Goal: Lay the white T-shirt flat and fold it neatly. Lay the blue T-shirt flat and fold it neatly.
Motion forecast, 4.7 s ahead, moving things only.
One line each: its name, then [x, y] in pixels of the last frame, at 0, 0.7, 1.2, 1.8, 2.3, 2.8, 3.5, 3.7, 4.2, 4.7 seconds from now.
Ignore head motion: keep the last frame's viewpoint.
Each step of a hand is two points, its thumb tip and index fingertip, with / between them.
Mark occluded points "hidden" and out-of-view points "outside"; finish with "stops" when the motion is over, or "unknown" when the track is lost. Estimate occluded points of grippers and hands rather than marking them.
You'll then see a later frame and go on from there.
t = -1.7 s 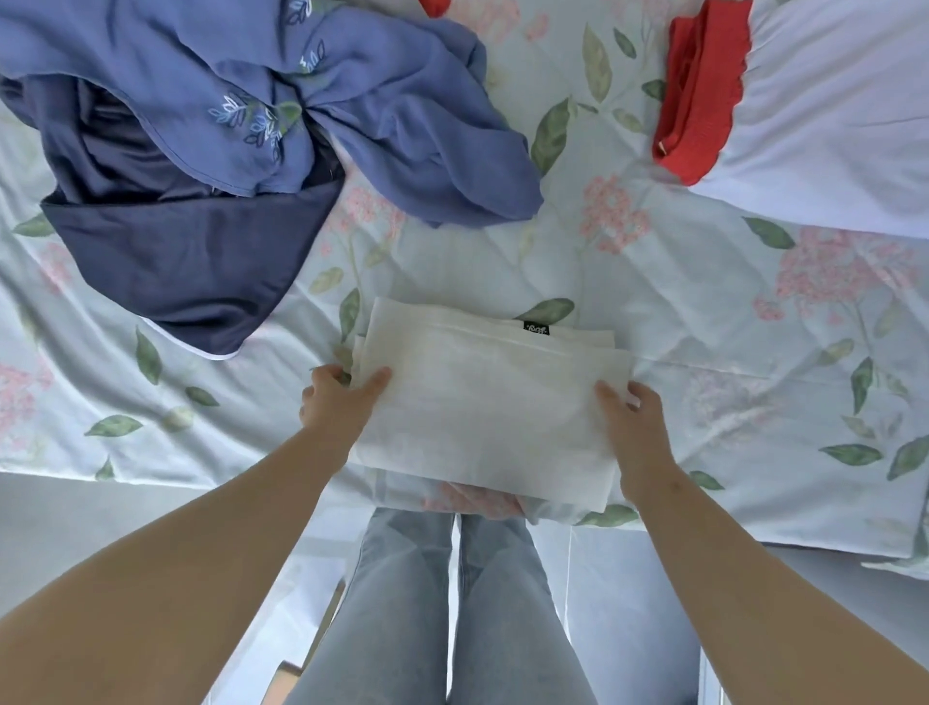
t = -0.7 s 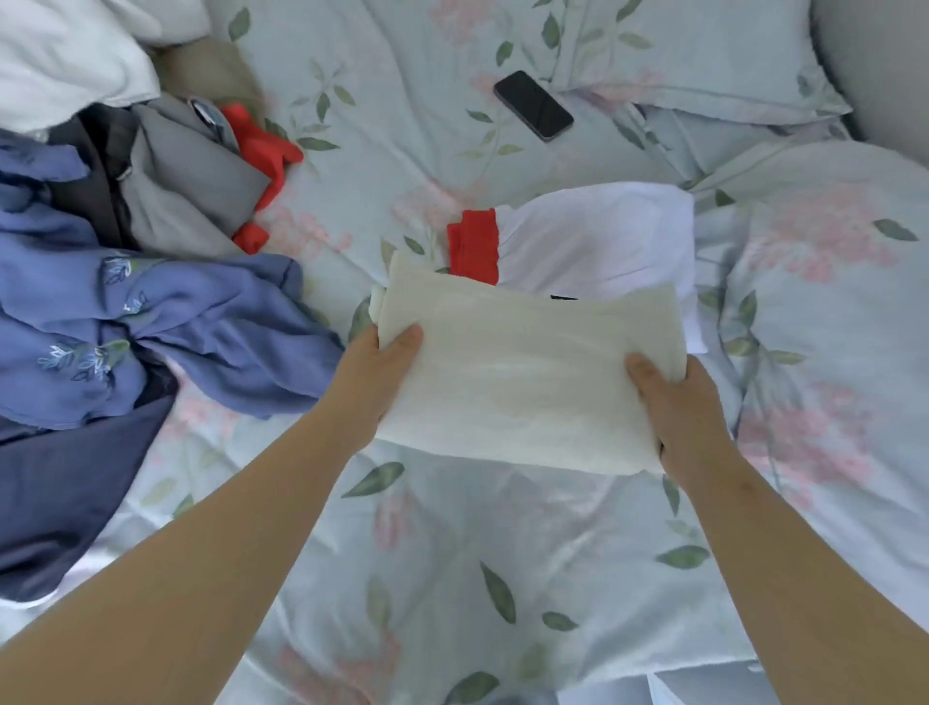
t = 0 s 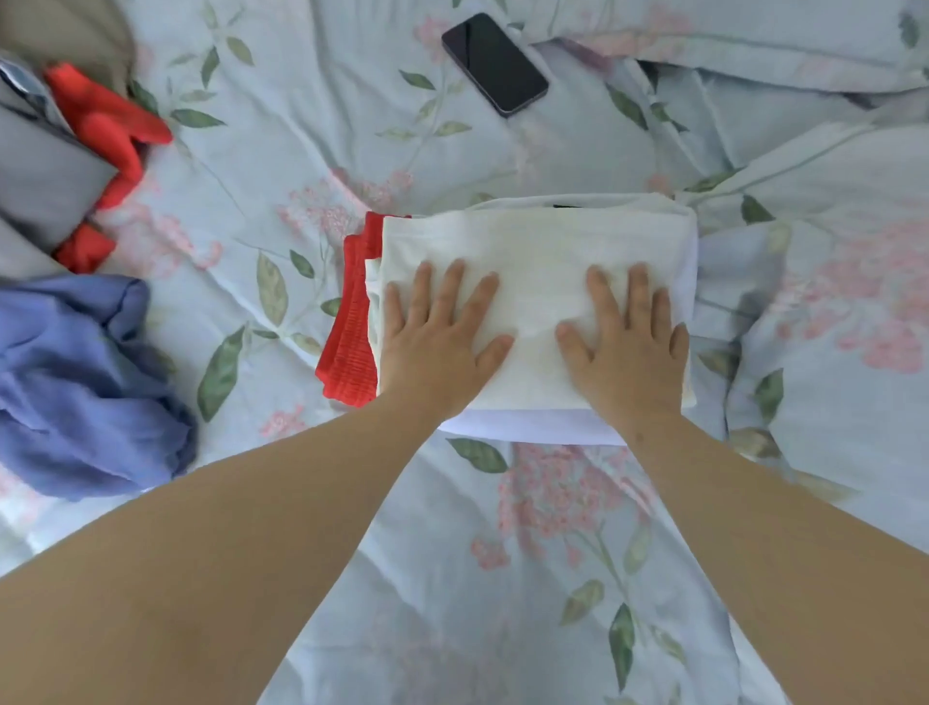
folded white T-shirt: [534, 305] [589, 285] stops
blue embroidered T-shirt: [80, 385] [80, 385] [80, 385] outside outside outside outside outside outside outside
left hand: [507, 329]/[487, 265] [397, 424]/[402, 368] [3, 574]/outside outside unknown
right hand: [565, 324]/[595, 268] [474, 396]/[498, 342] [85, 493]/[103, 420] outside unknown

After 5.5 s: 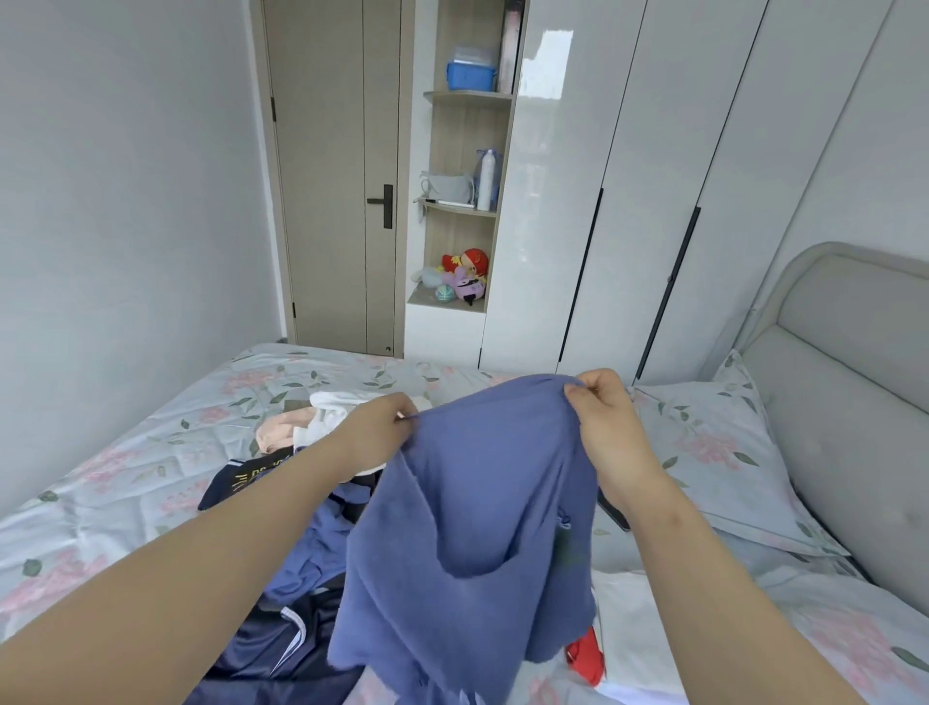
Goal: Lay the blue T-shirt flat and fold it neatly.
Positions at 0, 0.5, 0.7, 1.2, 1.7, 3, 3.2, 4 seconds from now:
blue embroidered T-shirt: [472, 538] [483, 543] [482, 537] [501, 555] [531, 647] outside outside [443, 678]
left hand: [412, 417]/[411, 427] [405, 403]/[411, 403] [386, 386]/[397, 392] [408, 425]/[399, 387] [392, 465]/[406, 480] [230, 491]/[265, 490] [320, 488]/[322, 496] [394, 536]/[400, 538]
right hand: [565, 384]/[570, 390] [623, 387]/[606, 389] [647, 390]/[618, 369] [655, 409]/[649, 428] [653, 561]/[674, 572] [525, 582]/[540, 579] [567, 559]/[564, 577] [534, 574]/[537, 573]

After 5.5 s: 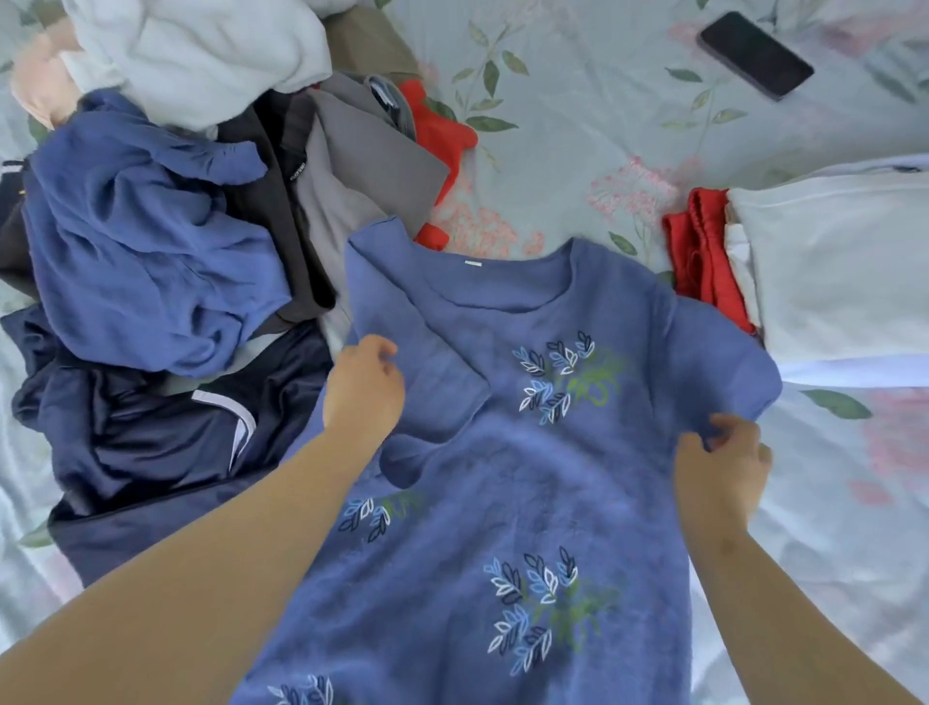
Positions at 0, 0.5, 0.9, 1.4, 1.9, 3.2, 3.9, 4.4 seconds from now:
blue embroidered T-shirt: [508, 494] [509, 497] [512, 492] [508, 494] [484, 483] [465, 499] [364, 516] [335, 559]
left hand: [383, 360]/[389, 343] [388, 374]/[357, 331] [467, 390]/[459, 329] [472, 409]/[455, 340] [446, 365]/[422, 319] [503, 352]/[515, 337] [369, 375]/[355, 369] [293, 546]/[263, 581]
right hand: [694, 439]/[714, 417] [706, 461]/[766, 457] [752, 455]/[756, 446] [690, 462]/[707, 464] [531, 447]/[541, 417] [502, 531]/[493, 494] [414, 628]/[431, 640] outside/[209, 673]

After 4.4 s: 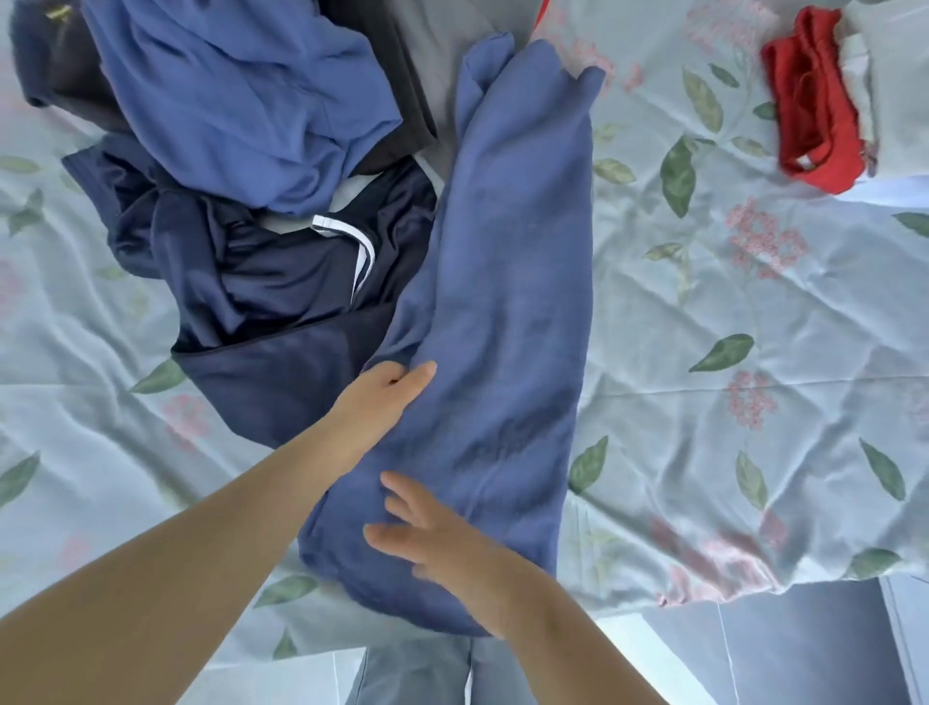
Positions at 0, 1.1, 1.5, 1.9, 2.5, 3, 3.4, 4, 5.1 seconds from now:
blue embroidered T-shirt: [486, 363] [501, 422] [508, 404] [503, 416] [500, 478] [488, 493] [524, 343] [495, 260] [736, 166]
left hand: [436, 361]/[409, 394] [424, 543]/[430, 501] [432, 608]/[420, 572] [406, 554]/[396, 574] [371, 641]/[367, 634] [331, 583]/[340, 543] [411, 268]/[421, 259] [432, 331]/[381, 327] outside
right hand: [365, 516]/[377, 469] [563, 633]/[561, 621] [577, 599]/[590, 604] [578, 611]/[587, 618] [616, 690]/[619, 696] [636, 663]/[652, 603] [686, 322]/[690, 290] [572, 348]/[590, 341] outside

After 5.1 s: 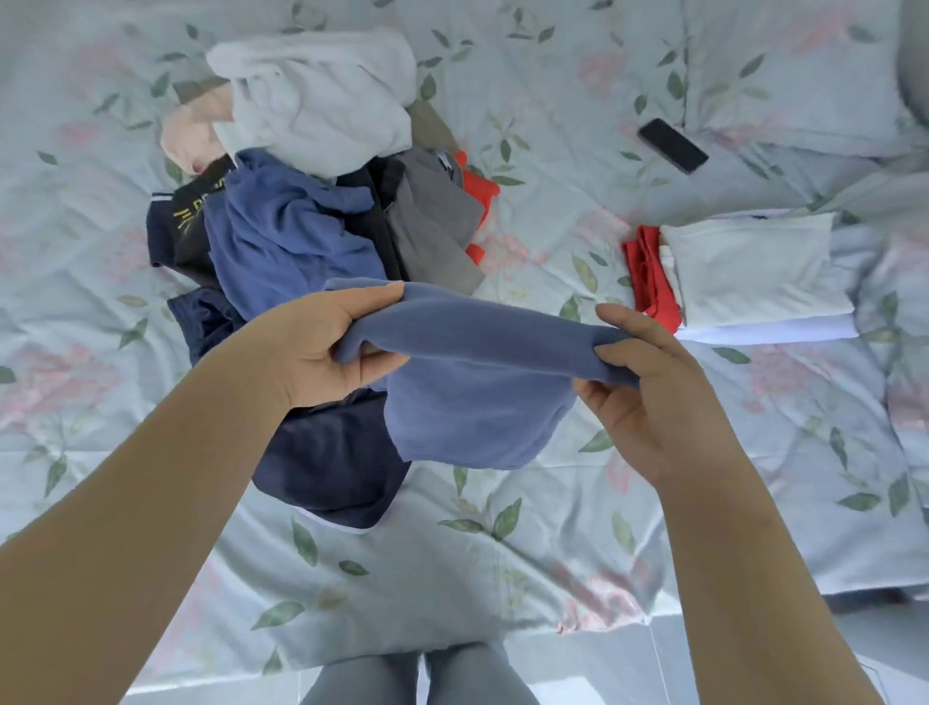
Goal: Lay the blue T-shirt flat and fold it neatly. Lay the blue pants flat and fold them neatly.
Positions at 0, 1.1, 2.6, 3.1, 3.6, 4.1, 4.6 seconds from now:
blue embroidered T-shirt: [476, 371] [501, 435] [491, 445] [617, 395] [755, 281] stops
left hand: [395, 291]/[413, 299] [458, 347]/[458, 351] [431, 399]/[428, 398] [570, 340]/[564, 324] [746, 244]/[718, 225] [693, 288]/[671, 265] [484, 310]/[474, 287]
right hand: [592, 348]/[590, 312] [612, 391]/[608, 379] [542, 442]/[549, 427] [723, 391]/[736, 375] [877, 260]/[873, 256] [809, 298]/[813, 266] [571, 299]/[568, 262]

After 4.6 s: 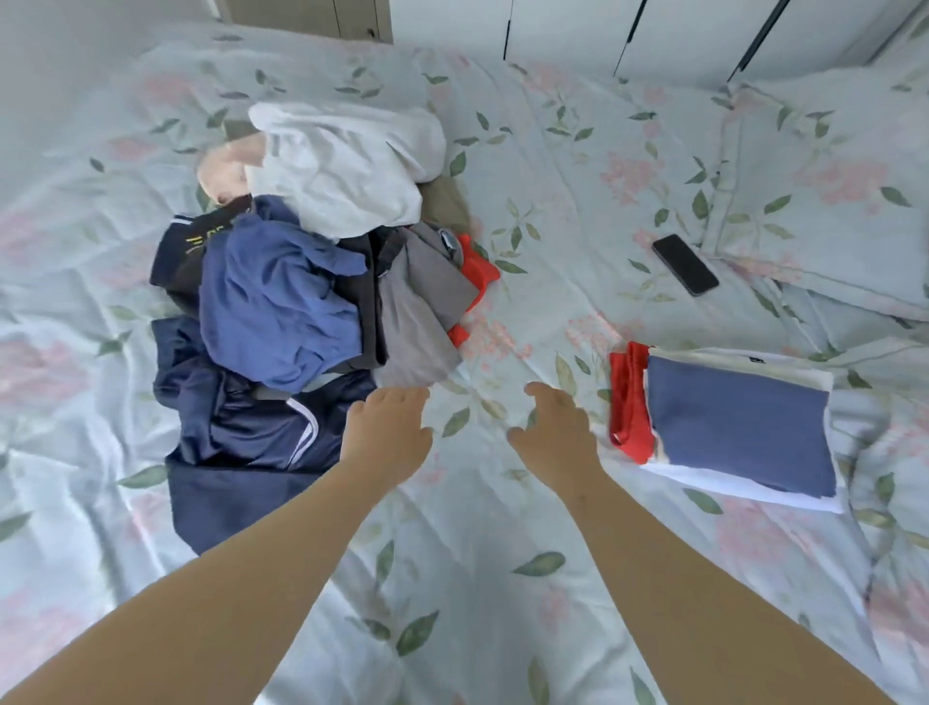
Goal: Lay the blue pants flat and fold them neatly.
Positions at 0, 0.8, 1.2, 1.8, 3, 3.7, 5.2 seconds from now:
blue pants: [279, 298] [279, 298] [275, 287] [191, 317] [299, 457] [285, 502] [330, 489]
left hand: [426, 415]/[426, 387] [288, 384]/[303, 350] [252, 351]/[273, 315] [18, 97]/outside [29, 279]/[151, 295] [28, 323]/[213, 303] [143, 341]/[199, 357]
right hand: [514, 426]/[525, 383] [329, 417]/[344, 388] [325, 403]/[339, 372] [135, 344]/[128, 259] [264, 410]/[292, 360] [151, 279]/[82, 277] [313, 313]/[307, 253]

